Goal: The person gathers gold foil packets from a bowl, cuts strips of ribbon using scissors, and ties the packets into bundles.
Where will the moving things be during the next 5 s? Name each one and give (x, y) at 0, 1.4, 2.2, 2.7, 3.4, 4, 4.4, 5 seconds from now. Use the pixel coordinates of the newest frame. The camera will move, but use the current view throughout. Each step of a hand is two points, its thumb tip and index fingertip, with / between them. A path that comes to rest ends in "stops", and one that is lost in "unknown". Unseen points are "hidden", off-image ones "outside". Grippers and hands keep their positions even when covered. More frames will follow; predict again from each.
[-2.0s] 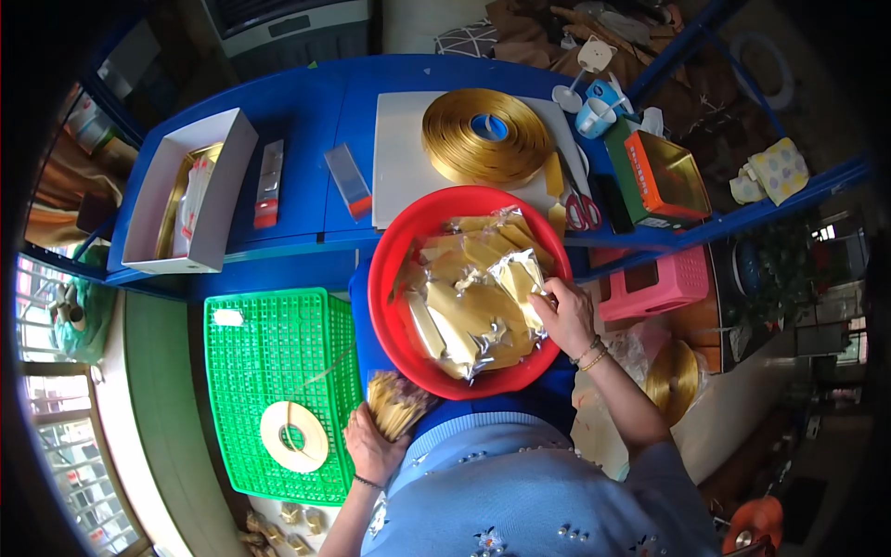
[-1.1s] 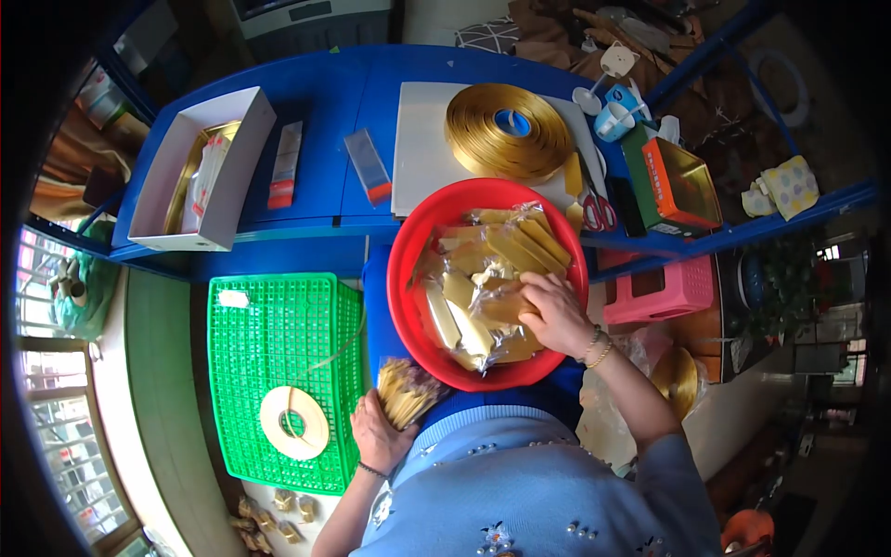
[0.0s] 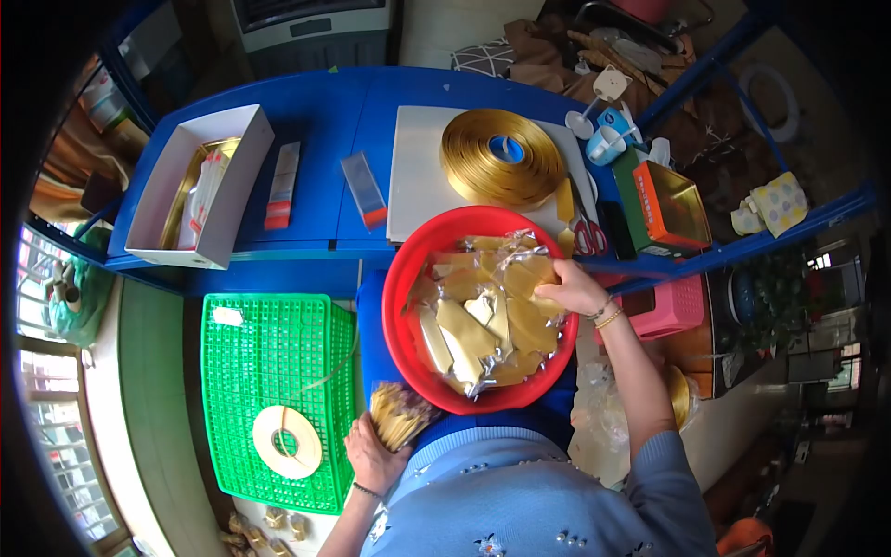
bundle of gold foil packets: (400, 414) (402, 413) (404, 417) (395, 430) (396, 412) (404, 407) (403, 404) (351, 377)
red plastic bowl: (480, 309) (480, 309) (480, 309) (480, 309) (480, 309) (483, 307) (514, 237) (500, 136)
small handful of gold foil packets: (529, 276) (518, 272) (477, 286) (356, 412) hidden hidden hidden hidden
left hand: (403, 447)/(368, 414) (405, 445)/(368, 414) (405, 449)/(376, 425) (400, 452)/(355, 423) (398, 448)/(369, 419) (408, 442)/(376, 402) (406, 436)/(379, 399) (368, 412)/(356, 384)
right hand: (538, 290)/(538, 278) (523, 282)/(517, 272) (500, 296)/(494, 270) (370, 406)/(361, 402) (378, 386)/(361, 358) (558, 331)/(551, 328) (606, 277)/(599, 276) (572, 193)/(561, 207)

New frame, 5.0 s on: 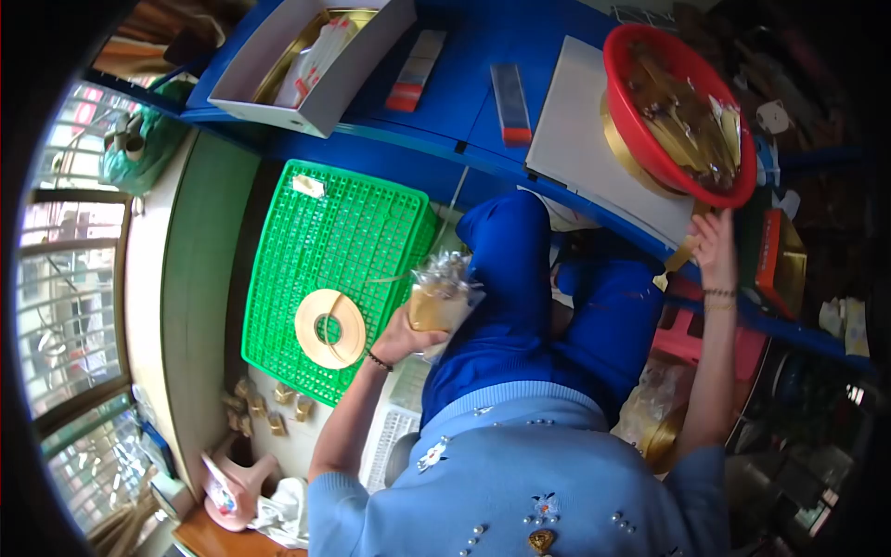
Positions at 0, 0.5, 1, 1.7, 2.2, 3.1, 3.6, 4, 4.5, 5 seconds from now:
bundle of gold foil packets: (440, 295) (430, 315) (501, 318) (520, 325) (502, 342) (483, 341) (480, 340) (489, 336) (492, 331) (510, 316)
left hand: (446, 339)/(440, 303) (409, 361)/(429, 315) (480, 364)/(474, 283) (499, 360)/(489, 295) (500, 366)/(487, 294) (464, 319)/(465, 300) (459, 306)/(468, 307) (491, 364)/(476, 284) (491, 363)/(474, 305) (502, 350)/(483, 312)
right hand: (726, 209)/(704, 214) (482, 310)/(469, 281) (509, 308)/(503, 297) (520, 370)/(546, 279) (512, 362)/(497, 292) (503, 360)/(492, 294) (503, 355)/(501, 313) (506, 355)/(497, 309) (509, 343)/(494, 302) (506, 329)/(547, 270)

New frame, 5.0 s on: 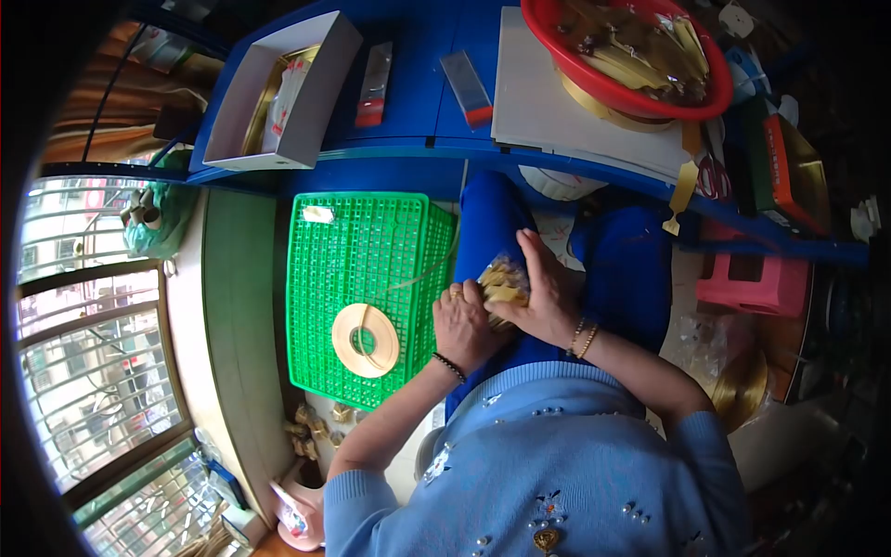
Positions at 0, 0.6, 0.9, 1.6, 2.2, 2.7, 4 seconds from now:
bundle of gold foil packets: (501, 288) (490, 287) (483, 277) (453, 280) (374, 300) (366, 301) (363, 326)
cream ribbon strip: (405, 283) (405, 283) (405, 283) (405, 283) (405, 283) (405, 283) (405, 304)
left hand: (506, 326)/(476, 291) (493, 330)/(462, 283) (496, 320)/(458, 280) (474, 310)/(446, 274) (373, 297)/(378, 289) (357, 306)/(365, 292) (351, 334)/(370, 313)
right hand: (495, 301)/(521, 233) (505, 307)/(522, 240) (496, 292)/(507, 236) (492, 287)/(477, 228) (405, 295)/(410, 294) (402, 288)/(411, 300) (408, 273)/(422, 278)

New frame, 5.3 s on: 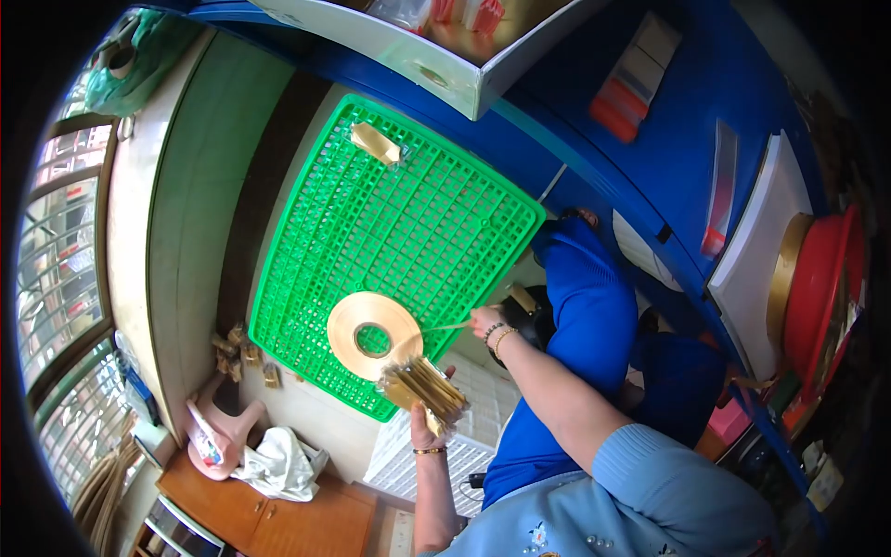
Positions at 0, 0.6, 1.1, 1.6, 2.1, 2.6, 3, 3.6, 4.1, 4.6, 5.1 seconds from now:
bundle of gold foil packets: (423, 393) (409, 371) (409, 403) (460, 464) (522, 543) (446, 509) outside outside (566, 406) outside (611, 428)
cream ribbon strip: (448, 327) (437, 314) (471, 421) (494, 420) (543, 478) (657, 447) (659, 462) (669, 491) (601, 457) (571, 529) (582, 427)
left hand: (414, 406)/(427, 369) (399, 390)/(420, 351) (372, 433)/(433, 359) (436, 494)/(467, 419) outside/(537, 506) (432, 538)/(458, 485) outside/(456, 539) outside/(642, 528) (528, 435)/(508, 410) outside (594, 452)/(587, 431)
right hand: (466, 310)/(469, 312) (447, 344)/(454, 349) (496, 415)/(499, 413) (503, 456)/(509, 452) (650, 436)/(610, 459) (825, 393)/(819, 400) (718, 469)/(709, 459) (708, 522)/(703, 507) outside/(661, 554) (698, 492)/(689, 476) (609, 469)/(600, 467)

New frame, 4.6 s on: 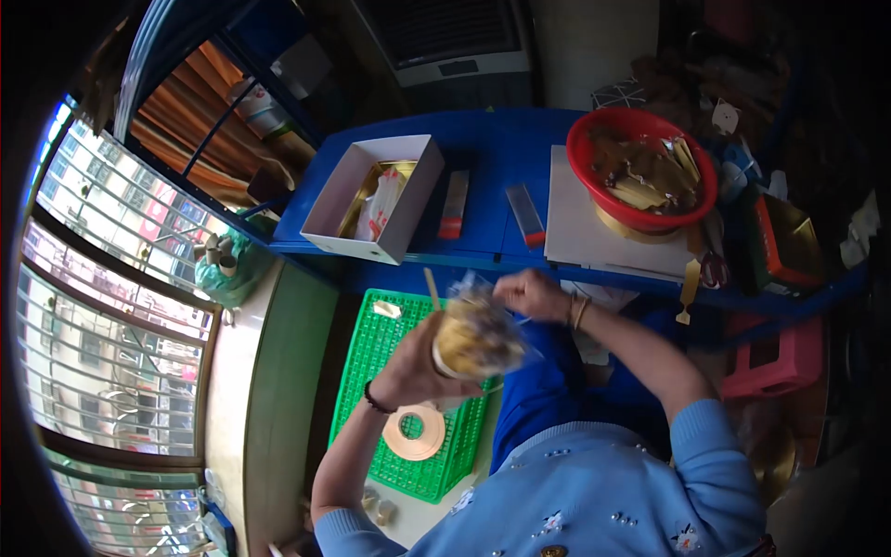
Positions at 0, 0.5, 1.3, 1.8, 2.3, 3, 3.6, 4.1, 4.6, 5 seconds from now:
bundle of gold foil packets: (476, 337) (523, 361) (468, 323) (461, 323) (516, 332) (543, 339) (516, 322) (517, 297) (542, 289) (532, 279)
red-handled scissors: (711, 263) (711, 263) (711, 263) (711, 263) (711, 263) (711, 263) (711, 263) (711, 263) (711, 257) (685, 343)
cream ribbon strip: (443, 359) (518, 380) (478, 349) (503, 334) (515, 353) (554, 368) (498, 367) (476, 356) (567, 293) (559, 281)
left hand: (478, 391)/(464, 315) (532, 390)/(503, 368) (444, 336)/(442, 313) (477, 355)/(478, 322) (526, 361)/(492, 339) (547, 363)/(519, 347) (520, 357)/(504, 311) (514, 330)/(496, 301) (538, 279)/(555, 295) (535, 279)/(536, 281)
right hand: (495, 297)/(497, 301) (529, 381)/(532, 391) (496, 354)/(507, 348) (525, 343)/(525, 347) (523, 355)/(526, 361) (548, 389)/(559, 389) (550, 336)/(562, 333) (695, 248)/(693, 244) (709, 272)/(719, 268) (688, 368)/(691, 349)

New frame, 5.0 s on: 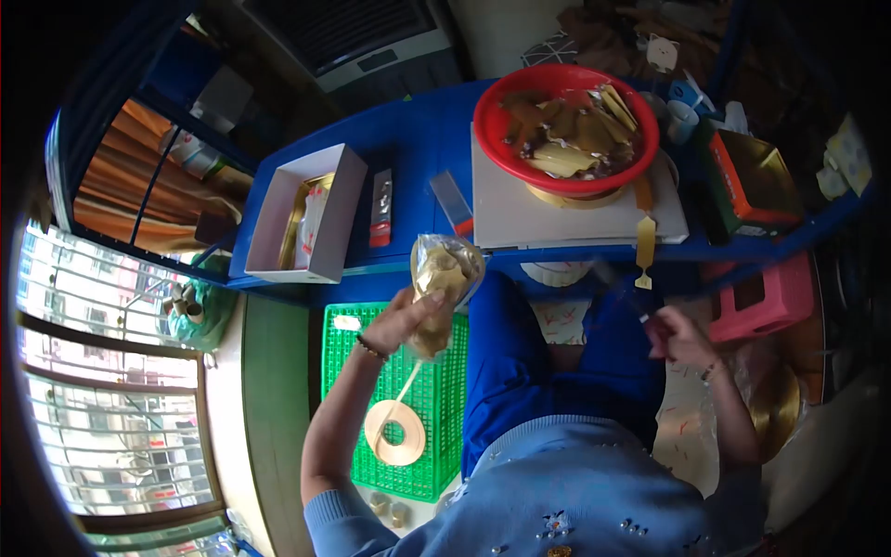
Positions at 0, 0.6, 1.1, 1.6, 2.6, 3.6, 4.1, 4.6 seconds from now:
bundle of gold foil packets: (440, 290) (411, 259) (506, 337) (531, 338) (568, 376) (545, 292) (581, 311) (561, 329)
red-handled scissors: (643, 317) (541, 332) (685, 239) (672, 221) stops
cream ribbon strip: (471, 285) (497, 273) (559, 312) (570, 299) (534, 351) (548, 321) (535, 316) (543, 331)
left hand: (437, 293)/(450, 287) (407, 280)/(415, 247) (498, 330)/(516, 345) (530, 330)/(546, 340) (560, 414)/(578, 378) (551, 331)/(522, 305) (578, 338)/(563, 327) (535, 331)/(525, 331)
right hand: (650, 345)/(652, 322) (559, 355)/(571, 335) (684, 251)/(698, 254) (622, 277)/(615, 250) (539, 336)/(523, 315) (556, 336)/(562, 348) (572, 328)/(577, 338) (565, 315)/(570, 318)

